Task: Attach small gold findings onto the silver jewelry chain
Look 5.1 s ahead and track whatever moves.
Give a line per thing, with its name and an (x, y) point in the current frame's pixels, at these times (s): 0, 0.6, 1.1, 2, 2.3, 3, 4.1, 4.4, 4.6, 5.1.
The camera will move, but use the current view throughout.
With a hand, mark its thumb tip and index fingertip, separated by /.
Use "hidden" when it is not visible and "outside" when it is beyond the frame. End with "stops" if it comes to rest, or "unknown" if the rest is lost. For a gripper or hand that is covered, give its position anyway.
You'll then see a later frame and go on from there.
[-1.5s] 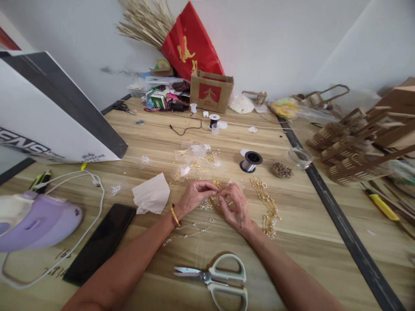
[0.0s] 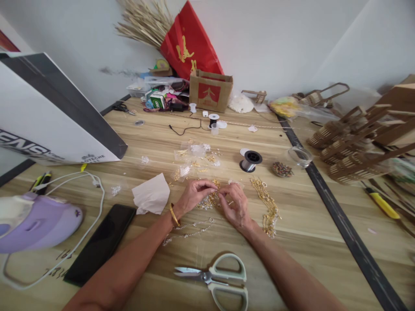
left hand: (217, 191)/(218, 190) (219, 192)/(218, 192) (218, 192)/(218, 193) (220, 192)/(218, 193) (218, 190)/(218, 192) (216, 190)/(216, 192) (220, 200)/(221, 202) stops
right hand: (220, 196)/(218, 196) (219, 195)/(217, 195) (219, 196)/(218, 195) (220, 195)/(219, 195) (221, 194)/(218, 194) (221, 194)/(219, 194) (227, 189)/(225, 192) stops

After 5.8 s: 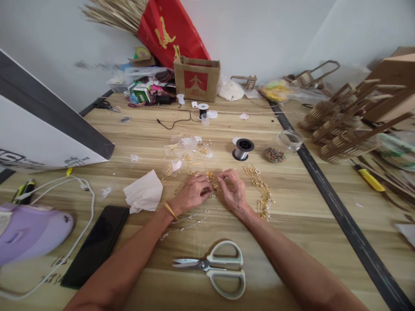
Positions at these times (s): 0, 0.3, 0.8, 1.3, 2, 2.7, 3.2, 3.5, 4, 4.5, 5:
short gold and silver chain piece: (217, 180) (218, 180) (216, 183) (215, 185) stops
tiny jewelry finding: (211, 190) (208, 182) (208, 181) (209, 184) stops
left hand: (211, 191)/(212, 194) (208, 184)/(208, 185) (210, 183)/(208, 182) (210, 186)/(209, 184) stops
right hand: (220, 178)/(219, 182) (220, 178)/(219, 181) (218, 186)/(215, 185) (216, 190)/(213, 187) stops

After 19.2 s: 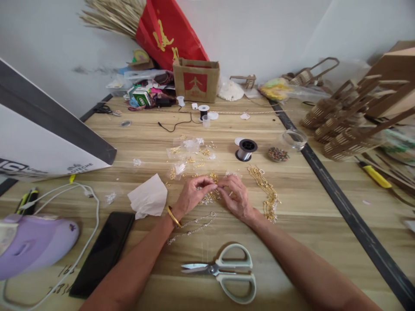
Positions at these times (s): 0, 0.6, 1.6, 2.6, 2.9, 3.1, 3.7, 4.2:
short gold and silver chain piece: (218, 187) (216, 188) (230, 181) (224, 185) stops
left hand: (217, 186)/(215, 189) (217, 186)/(215, 189) (217, 197)/(217, 197) (216, 191)/(218, 193) (219, 191)/(219, 195) (218, 191)/(218, 195) (220, 192)/(221, 196) (215, 188)/(217, 189)
right hand: (218, 190)/(216, 189) (218, 190)/(216, 189) (232, 177)/(232, 179) (226, 184)/(224, 187) stops

